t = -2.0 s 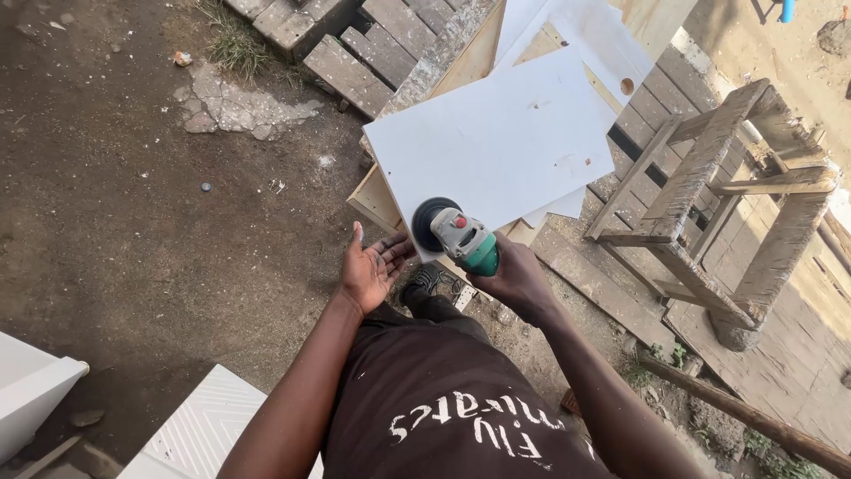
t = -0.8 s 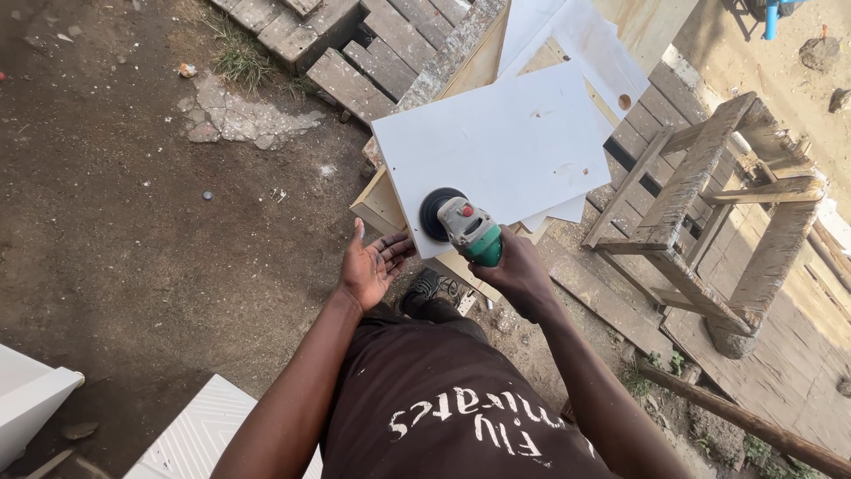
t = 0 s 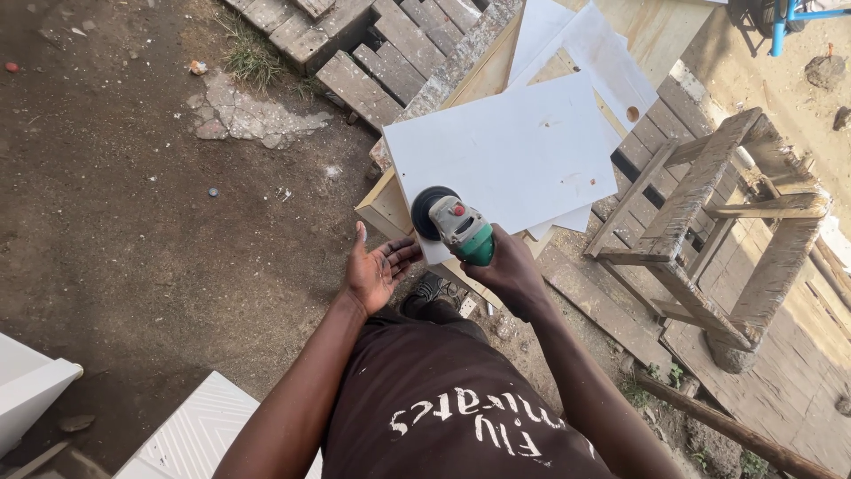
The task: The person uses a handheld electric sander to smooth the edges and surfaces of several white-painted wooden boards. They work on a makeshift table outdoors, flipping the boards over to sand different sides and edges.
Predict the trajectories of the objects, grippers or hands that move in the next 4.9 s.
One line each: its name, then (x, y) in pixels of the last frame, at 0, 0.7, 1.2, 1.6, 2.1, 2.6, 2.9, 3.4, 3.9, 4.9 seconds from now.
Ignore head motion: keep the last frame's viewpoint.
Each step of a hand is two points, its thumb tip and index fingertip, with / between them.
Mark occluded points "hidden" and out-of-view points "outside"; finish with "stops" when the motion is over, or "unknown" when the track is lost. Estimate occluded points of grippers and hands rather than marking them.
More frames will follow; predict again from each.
green and grey electric sander: (460, 226) (467, 222) (465, 220) (455, 243) (451, 248) (444, 250) (444, 247) (442, 257) (576, 234) (611, 319)
left hand: (355, 221)/(412, 239) (343, 217)/(404, 234) (338, 211)/(400, 228) (336, 210)/(398, 229) (337, 206)/(399, 227) (337, 207)/(396, 229) (327, 209)/(397, 228) (329, 210)/(395, 230) (333, 206)/(394, 234) (559, 186)/(548, 132)
right hand: (456, 271)/(473, 244) (471, 266)/(482, 238) (468, 263)/(480, 237) (466, 282)/(475, 255) (456, 290)/(463, 259) (451, 292)/(458, 261) (452, 291)/(460, 260) (456, 299)/(463, 267) (552, 266)/(567, 249) (589, 326)/(593, 326)

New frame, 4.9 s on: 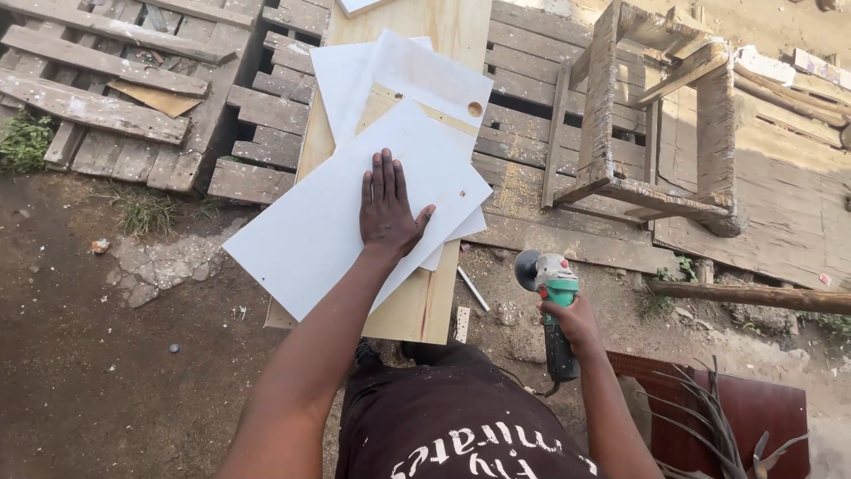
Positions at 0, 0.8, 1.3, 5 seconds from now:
green and grey electric sander: (557, 293) (557, 260) (550, 251) hidden
white board with small screw holes: (356, 213) (368, 227) (393, 245) outside
left hand: (435, 205)/(398, 164) (318, 206)/(287, 201) (314, 239)/(310, 270) unknown
right hand: (540, 310)/(546, 307) (544, 279)/(547, 278) (542, 271)/(545, 268) unknown

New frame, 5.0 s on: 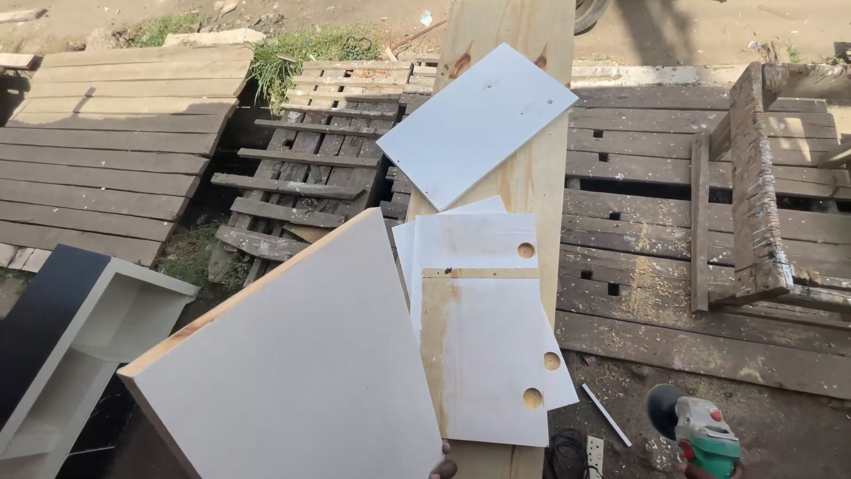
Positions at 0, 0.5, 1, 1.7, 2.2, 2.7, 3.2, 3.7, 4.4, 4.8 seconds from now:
green and grey electric sander: hidden hidden (729, 437) (772, 445) outside outside outside outside outside outside
white board with two hinge holes: hidden hidden (440, 406) (492, 415) (480, 413) (477, 432) (486, 425) (494, 421) (491, 419) (486, 419)

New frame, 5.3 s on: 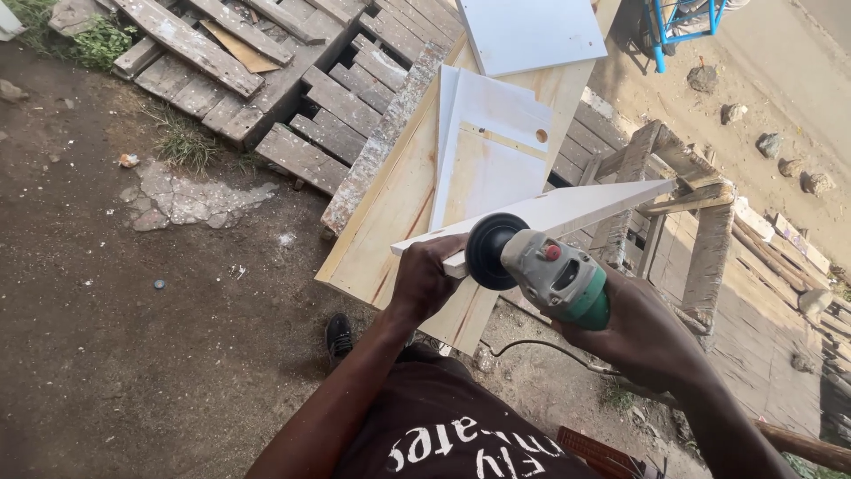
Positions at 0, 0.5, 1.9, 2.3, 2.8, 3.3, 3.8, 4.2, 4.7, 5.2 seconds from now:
green and grey electric sander: (561, 281) (593, 273) (702, 228) (717, 225) (751, 226) (685, 236) (690, 237) (728, 227) (680, 249) (598, 282)
white board with two hinge holes: (552, 216) (552, 215) (531, 225) (537, 223) (546, 228) (535, 230) (534, 229) (546, 229) (544, 232) (560, 223)
right hand: (549, 332)/(557, 304) (576, 320)/(579, 287) (672, 268)/(679, 244) (689, 259)/(695, 236) (718, 253)/(717, 238) (665, 269)/(664, 249) (669, 268)/(666, 249) (698, 257)/(694, 241) (659, 285)/(656, 265) (596, 324)/(592, 288)

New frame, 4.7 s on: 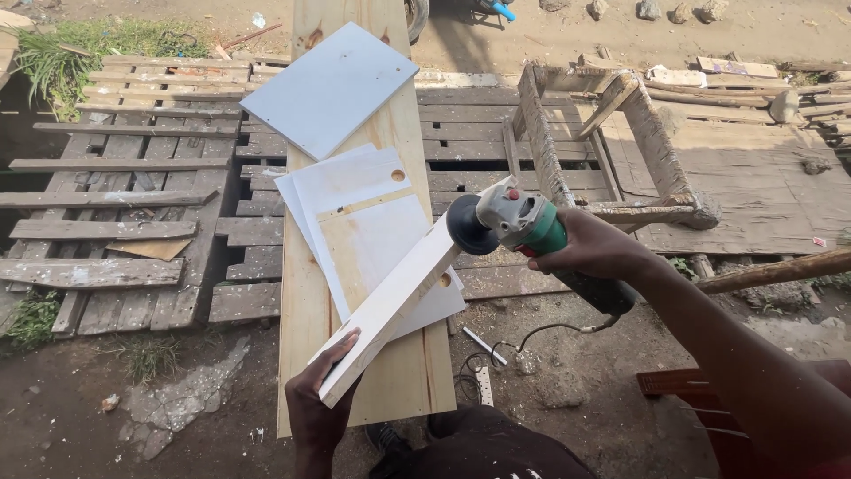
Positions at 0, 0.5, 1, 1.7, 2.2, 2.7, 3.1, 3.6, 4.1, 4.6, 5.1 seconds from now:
green and grey electric sander: (528, 224) (454, 318) (493, 261) (553, 189) (368, 340) (353, 349) (397, 256) (447, 168) (471, 107) (512, 111) (492, 158)
white board with two hinge holes: (406, 286) (415, 268) (411, 281) (388, 248) (364, 242) (369, 245) (359, 246) (360, 260) (364, 247) (373, 255) (375, 261)
left hand: (362, 365)/(355, 338) (360, 363)/(355, 336) (353, 367)/(351, 338) (335, 346)/(324, 325) (320, 351)/(319, 337) (321, 358)/(322, 344) (332, 350)/(328, 346) (337, 351)/(333, 359) (337, 356)/(333, 360) (339, 357)/(330, 332) (343, 351)/(336, 325)
right hand: (528, 269)/(523, 247) (469, 361)/(455, 324) (499, 299)/(490, 271) (534, 235)/(537, 213) (383, 383)/(377, 340) (370, 389)/(363, 347) (402, 298)/(399, 269) (444, 206)/(443, 183) (464, 142)/(466, 132) (502, 147)/(503, 136) (485, 200)/(484, 180)

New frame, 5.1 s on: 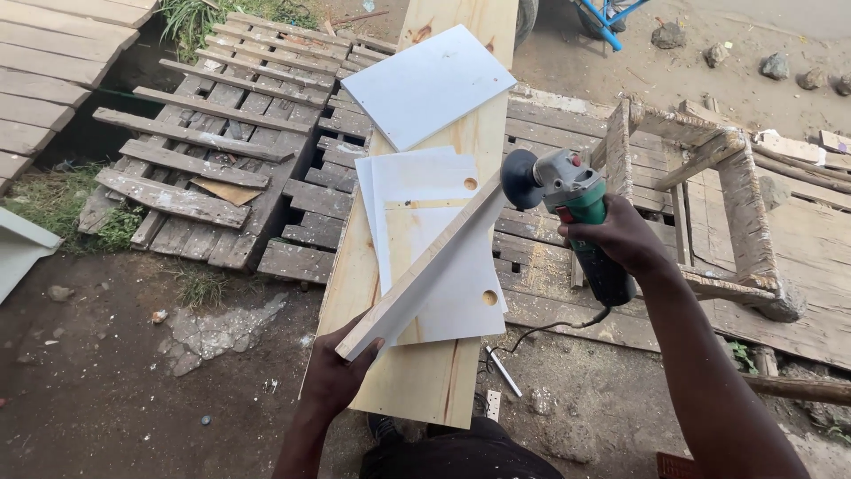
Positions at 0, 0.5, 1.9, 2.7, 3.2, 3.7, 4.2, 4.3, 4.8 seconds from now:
green and grey electric sander: (577, 193) (451, 337) (421, 454) (517, 360) (590, 294) (608, 287) (570, 311) (562, 324) (461, 403)
white board with two hinge holes: (432, 263) (447, 253) (421, 295) (419, 304) (414, 301) (422, 297) stops
left hand: (381, 341)/(379, 313) (375, 343)/(377, 334) (345, 368)/(367, 340) (355, 373)/(369, 342) (363, 378)/(370, 340) (366, 378)/(371, 331) (358, 374)/(366, 333) (356, 373)/(367, 333) (372, 379)/(367, 333)
right hand: (559, 233)/(562, 213) (453, 388)/(453, 352) outside/(441, 447) (504, 400)/(513, 371) (570, 322)/(577, 312) (582, 308)/(587, 300) (546, 335)/(550, 324) (533, 350)/(541, 334) (454, 438)/(461, 410)

